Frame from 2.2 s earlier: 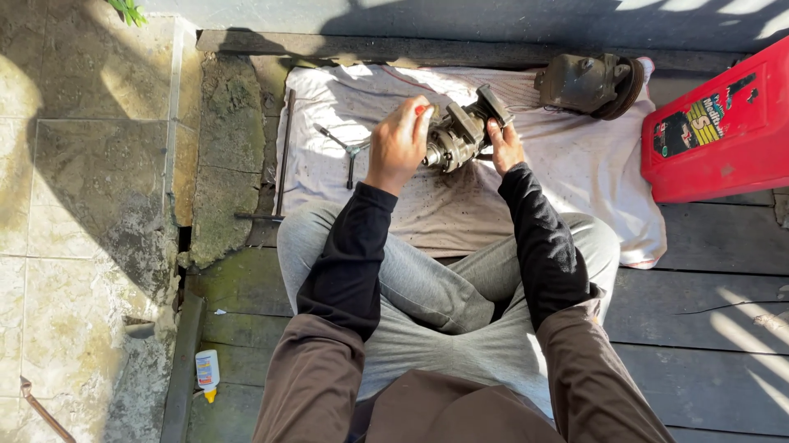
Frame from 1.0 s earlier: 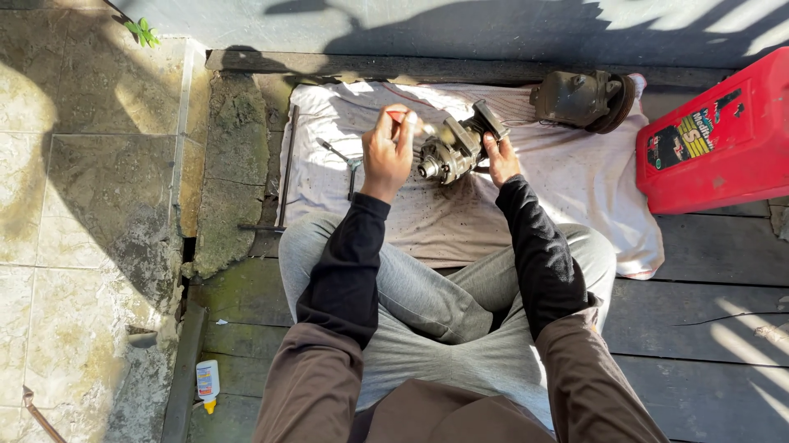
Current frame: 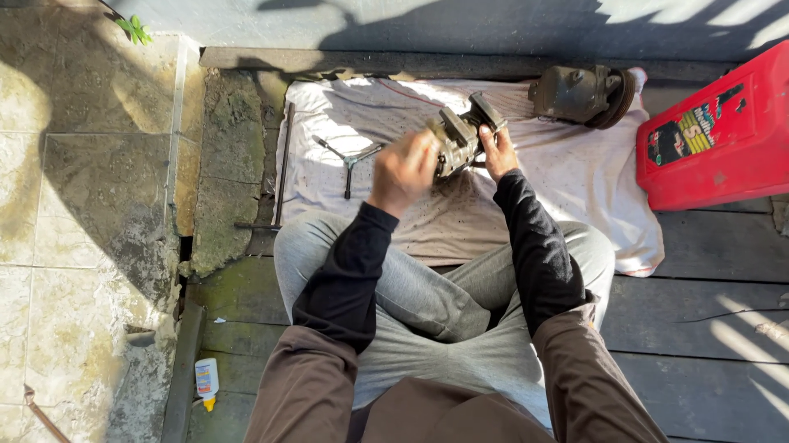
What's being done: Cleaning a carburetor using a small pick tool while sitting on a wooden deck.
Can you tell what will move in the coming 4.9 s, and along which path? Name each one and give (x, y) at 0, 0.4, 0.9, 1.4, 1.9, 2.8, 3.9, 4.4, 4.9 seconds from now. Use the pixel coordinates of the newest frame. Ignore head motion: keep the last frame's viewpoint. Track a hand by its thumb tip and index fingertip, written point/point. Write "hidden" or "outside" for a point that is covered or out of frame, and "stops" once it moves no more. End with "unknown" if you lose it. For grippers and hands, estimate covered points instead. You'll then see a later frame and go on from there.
small brush with red-tipped handle: (430, 143) (428, 147) (405, 126) (409, 135) (407, 122) (436, 149) (411, 132) (411, 115) (423, 137)
left hand: (432, 141)/(434, 139) (430, 141)/(433, 141) (407, 122)/(406, 123) (419, 127)/(406, 132) (409, 111)/(407, 114) (441, 149)/(433, 147) (414, 123)/(412, 128) (405, 115)/(403, 111) (425, 133)/(424, 132)

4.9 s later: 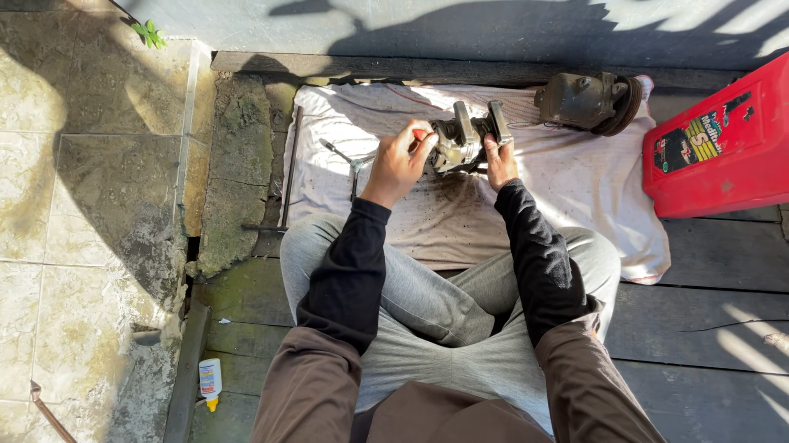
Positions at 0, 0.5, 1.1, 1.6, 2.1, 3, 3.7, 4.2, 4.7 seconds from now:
silver metal compressor-like engine part: (464, 143) (461, 143) (459, 144) (454, 142) (447, 158) (449, 169) (450, 167) (454, 153) (460, 153)
small brush with red-tipped handle: (430, 139) (412, 115) (412, 117) (410, 127) (414, 132) (415, 142) (439, 160) (443, 151) (450, 137)
left hand: (433, 136)/(432, 134) (403, 117)/(406, 116) (408, 114)/(401, 113) (418, 115)/(413, 116) (419, 133)/(413, 127) (421, 142)/(418, 138) (445, 161)/(442, 161) (445, 151)/(448, 149) (454, 139)/(453, 140)
right hand: (485, 130)/(495, 127) (488, 130)/(497, 128) (485, 133)/(493, 131) (469, 140)/(489, 122) (459, 170)/(478, 126) (455, 192)/(467, 132) (452, 189)/(465, 138) (450, 172)/(471, 129) (447, 172)/(470, 127)

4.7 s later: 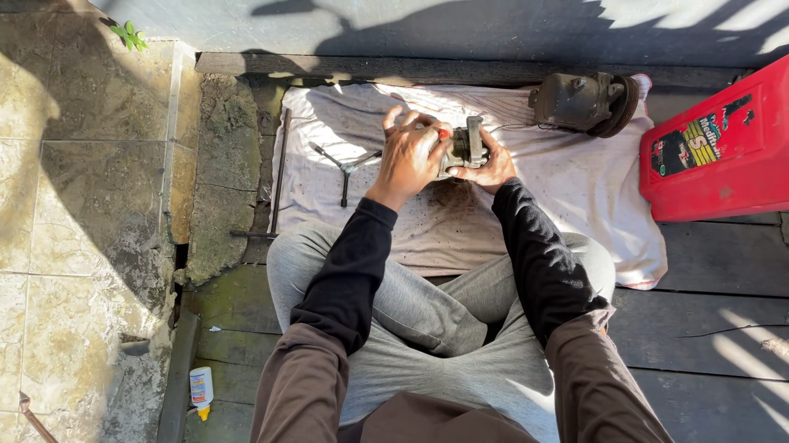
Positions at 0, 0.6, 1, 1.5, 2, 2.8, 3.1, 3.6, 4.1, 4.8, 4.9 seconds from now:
silver metal compressor-like engine part: (459, 149) (452, 151) (457, 146) (454, 147) (451, 146) (449, 144) (449, 136) (436, 151) (446, 159) (444, 166) (443, 172)
small brush with red-tipped handle: (448, 134) (443, 125) (452, 127) (447, 123) (446, 121) (439, 115) (420, 92) (398, 130) (395, 134) (414, 143) (416, 142)
left hand: (451, 136)/(451, 137) (446, 118)/(445, 116) (457, 123)/(459, 119) (457, 125)/(452, 122) (446, 116)/(447, 113) (448, 113)/(445, 106) (426, 95)/(423, 92) (407, 133)/(402, 129) (400, 133)/(394, 128) (418, 141)/(413, 136) (416, 140)/(411, 134)
right hand: (446, 169)/(468, 122) (445, 172)/(466, 124) (439, 164)/(467, 119) (438, 168)/(465, 121) (444, 171)/(468, 124) (447, 172)/(467, 123) (445, 163)/(465, 122) (441, 164)/(465, 123) (466, 144)/(482, 135) (463, 145)/(480, 145) (465, 148)/(481, 148)

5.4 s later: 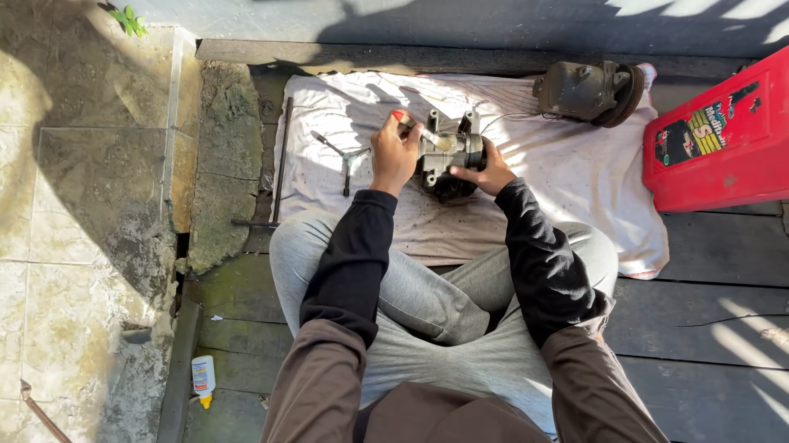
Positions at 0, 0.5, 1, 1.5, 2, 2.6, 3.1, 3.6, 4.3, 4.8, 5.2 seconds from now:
silver metal compressor-like engine part: (445, 154) (449, 152) (451, 157) (455, 151) (466, 158) (465, 155) (460, 153) (464, 156) (463, 149) stops
small brush with red-tipped handle: (420, 129) (413, 119) (415, 119) (433, 117) (468, 131) (473, 129) (449, 113) (462, 137) (456, 130) (450, 118) (462, 122)
left hand: (421, 123)/(413, 119) (425, 117)/(418, 117) (417, 115)/(414, 117) (436, 115)/(434, 113) (473, 130)/(468, 126) (471, 130)/(466, 124) (454, 111)/(447, 108) (467, 134)/(457, 136) (456, 128)/(449, 126) (448, 114)/(442, 121) (463, 119)/(457, 119)
right hand: (446, 169)/(478, 137) (450, 172)/(482, 133) (453, 181)/(485, 131) (461, 181)/(494, 131) (463, 183)/(489, 137) (462, 182)/(490, 135) (462, 183)/(490, 136) (470, 189)/(498, 132) (465, 183)/(502, 144) stops

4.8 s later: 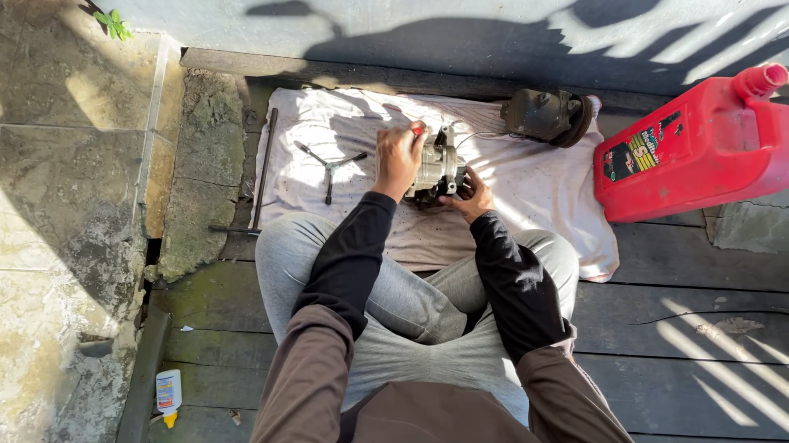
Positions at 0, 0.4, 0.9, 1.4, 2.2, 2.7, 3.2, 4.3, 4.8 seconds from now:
small brush with red-tipped handle: (425, 137) (437, 140) (400, 130) (389, 135) (401, 131) (401, 134) (417, 139) (393, 132) (383, 140)
left hand: (424, 133)/(418, 140) (438, 137)/(433, 137) (401, 125)/(397, 123) (392, 129)/(389, 133) (398, 127)/(397, 128) (405, 134)/(401, 132) (421, 138)/(414, 135) (395, 127)/(391, 129) (380, 130)/(377, 135)
right hand: (438, 200)/(468, 166) (440, 202)/(470, 166) (444, 194)/(470, 167) (447, 187)/(471, 167) (443, 190)/(469, 168) (445, 189)/(470, 167) (444, 191)/(470, 168) (442, 203)/(471, 169) (443, 201)/(472, 168)

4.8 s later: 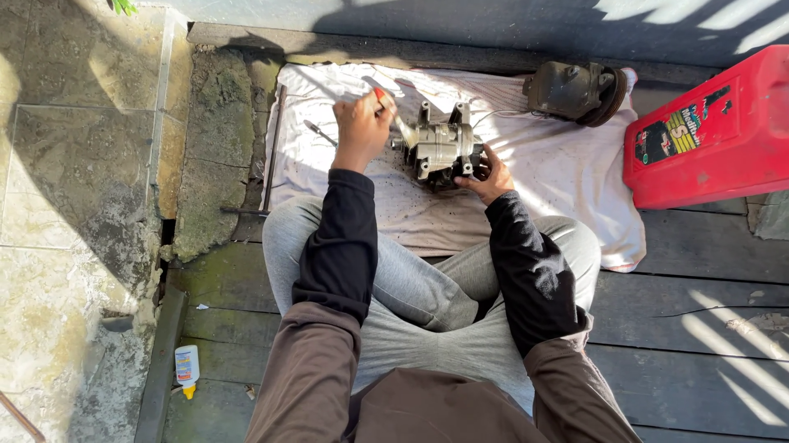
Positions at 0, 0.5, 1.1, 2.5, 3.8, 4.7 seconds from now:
small brush with red-tipped handle: (394, 116) (404, 115) (425, 128) (450, 117) (400, 110) (402, 100)
left hand: (392, 106)/(388, 111) (407, 108)/(402, 114) (432, 118)/(425, 122) (453, 110)/(443, 102) (391, 101)/(386, 103) (397, 97)/(394, 97)

